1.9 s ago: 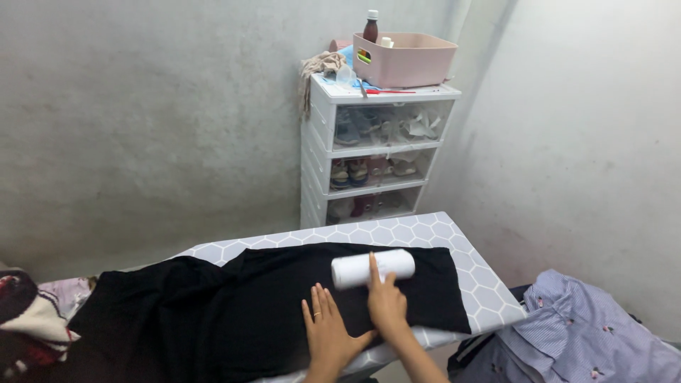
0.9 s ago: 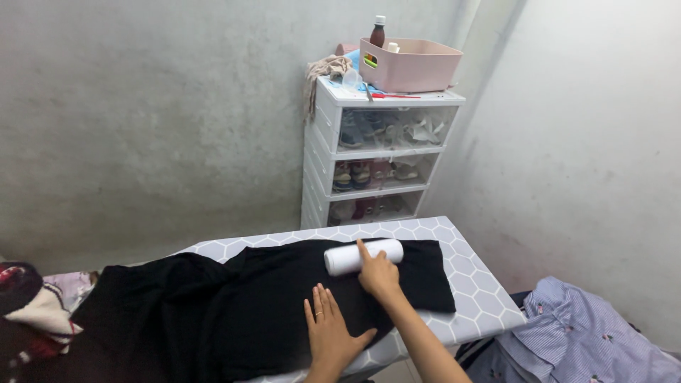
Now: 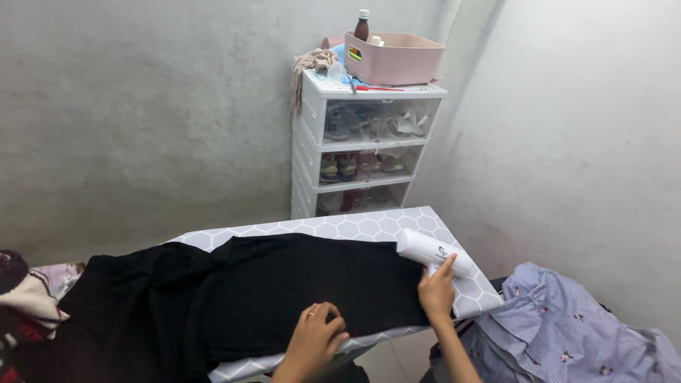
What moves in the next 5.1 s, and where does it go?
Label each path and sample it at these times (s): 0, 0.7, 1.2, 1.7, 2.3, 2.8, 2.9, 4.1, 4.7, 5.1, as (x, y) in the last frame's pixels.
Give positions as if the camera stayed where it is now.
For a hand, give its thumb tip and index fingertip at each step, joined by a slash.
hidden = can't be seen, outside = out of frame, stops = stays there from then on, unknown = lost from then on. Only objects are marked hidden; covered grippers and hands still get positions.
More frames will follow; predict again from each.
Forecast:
white lint roller: (434, 253) (373, 267) (396, 262) (455, 275) (428, 224) (411, 223) stops
black drawstring pants: (234, 303) (232, 294) (230, 297) (233, 298) (246, 301) (249, 312) (248, 311) (271, 318) (385, 313) (493, 328)
left hand: (348, 339)/(339, 331) (304, 272)/(301, 254) (303, 273)/(299, 253) (304, 271)/(299, 250) (304, 289)/(309, 279) (292, 306)/(293, 298) (226, 290)/(223, 283) (143, 308)/(132, 301) (392, 234)/(378, 223) (510, 252)/(511, 242)
right hand: (424, 270)/(456, 255) (384, 264)/(377, 248) (407, 261)/(408, 251) (464, 278)/(462, 263) (428, 240)/(443, 229) (318, 269)/(331, 234) (271, 286)/(285, 251) (290, 254)/(292, 252) (440, 306)/(438, 302) (536, 344)/(522, 338)

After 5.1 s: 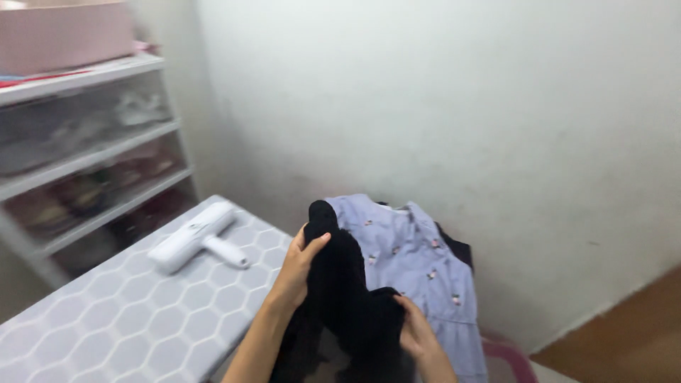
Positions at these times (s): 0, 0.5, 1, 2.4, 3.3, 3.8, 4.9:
black drawstring pants: (346, 309) (417, 291) (454, 280) hidden hidden hidden hidden
left hand: (324, 233)/(328, 219) (380, 234)/(386, 215) (421, 225)/(399, 207) (158, 326)/(150, 296) outside outside outside
right hand: (397, 297)/(385, 297) (469, 315)/(458, 293) (498, 285)/(510, 267) (244, 312)/(242, 283) outside outside (132, 166)/(132, 157)

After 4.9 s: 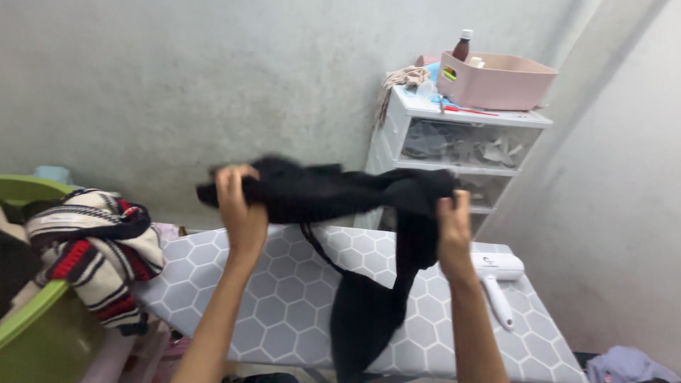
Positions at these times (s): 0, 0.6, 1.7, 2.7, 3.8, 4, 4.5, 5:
white lint roller: (490, 268) (490, 268) (490, 268) (490, 268) (515, 311) (499, 299) (513, 305) (503, 327)
black ribbed pants: (367, 202) (296, 270) (327, 249) (334, 233) (295, 272) (295, 273) (301, 276) (304, 273)
left hand: (254, 191)/(253, 178) (257, 261)/(227, 229) (275, 248)/(291, 241) (170, 243)/(158, 245) (400, 305)/(389, 295) (430, 310)/(425, 297) (434, 264)/(427, 256) (396, 238)/(410, 250)
right hand: (442, 202)/(441, 192) (319, 284)/(333, 262) (394, 257)/(383, 249) (442, 243)/(437, 233) (491, 330)/(490, 329) (479, 321)/(479, 321) (483, 331)/(482, 313) (486, 347)/(484, 334)

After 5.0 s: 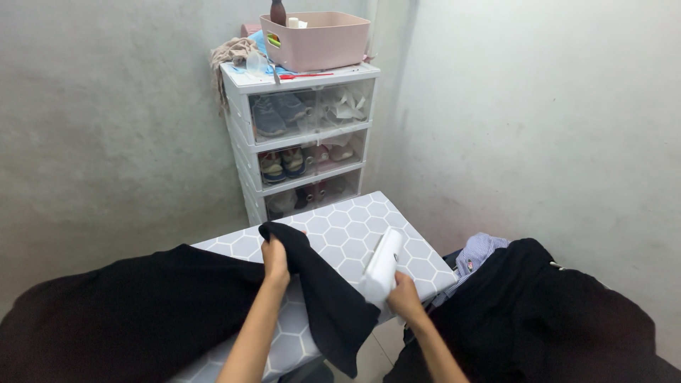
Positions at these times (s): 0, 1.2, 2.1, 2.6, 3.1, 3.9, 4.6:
white lint roller: (383, 267) (453, 250) (81, 316) (97, 311) (87, 318) (50, 371) outside
black ribbed pants: (181, 303) (210, 301) (260, 288) (260, 281) (240, 281) (251, 285) (245, 285)
left hand: (273, 225)/(292, 230) (331, 314)/(344, 301) outside (44, 336)/(10, 368) (2, 380)/outside outside (11, 359)/outside
right hand: (381, 287)/(377, 277) (464, 270)/(467, 260) (160, 289)/(148, 281) (171, 286)/(160, 281) (166, 292)/(159, 287) (145, 318)/(146, 318) (67, 325)/(71, 324)

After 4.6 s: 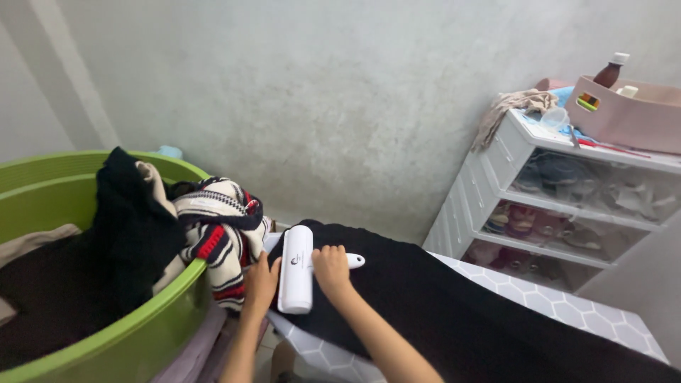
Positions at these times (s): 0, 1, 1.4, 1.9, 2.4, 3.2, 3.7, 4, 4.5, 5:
white lint roller: (298, 269) (326, 272) (446, 276) (323, 277) (439, 268) (438, 267) (467, 277) (399, 257) (417, 267) (369, 274)
left hand: (281, 257)/(267, 251) (286, 241)/(271, 240) (287, 240)/(270, 241) (302, 255)/(280, 243) (295, 247)/(281, 240) (295, 244)/(279, 239) (299, 250)/(283, 239) (296, 245)/(285, 240) (289, 248)/(281, 243) (306, 254)/(280, 246)
right hand: (318, 258)/(320, 258) (349, 260)/(347, 259) (465, 272)/(459, 271) (343, 262)/(342, 264) (459, 265)/(453, 262) (455, 257)/(451, 258) (486, 267)/(487, 271) (419, 249)/(413, 244) (434, 260)/(436, 263) (390, 265)/(388, 262)

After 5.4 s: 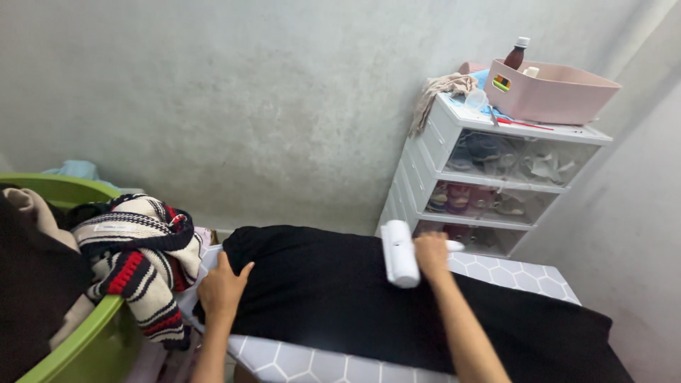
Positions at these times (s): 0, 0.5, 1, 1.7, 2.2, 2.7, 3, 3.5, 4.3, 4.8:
white lint roller: (400, 253) (380, 315) (368, 360) (303, 288) (282, 307) (418, 316) (309, 298) (374, 296) (397, 300) (344, 285)
black ribbed pants: (394, 303) (411, 294) (396, 305) (410, 312) (408, 318) (389, 313) (394, 312) (396, 322) (410, 332) (400, 318)
left hand: (252, 262)/(225, 262) (248, 276)/(221, 272) (228, 299)/(198, 294) (279, 290)/(284, 272) (263, 302)/(265, 279) (262, 296)/(261, 274) (223, 291)/(223, 263) (229, 289)/(212, 262) (258, 293)/(253, 273) (300, 279)/(297, 259)
right hand: (419, 243)/(419, 245) (401, 326)/(403, 320) (389, 366)/(384, 358) (327, 297)/(327, 281) (299, 288)/(312, 304) (436, 301)/(442, 312) (327, 275)/(340, 283) (392, 278)/(401, 286) (415, 284)/(423, 291) (361, 267)/(369, 273)

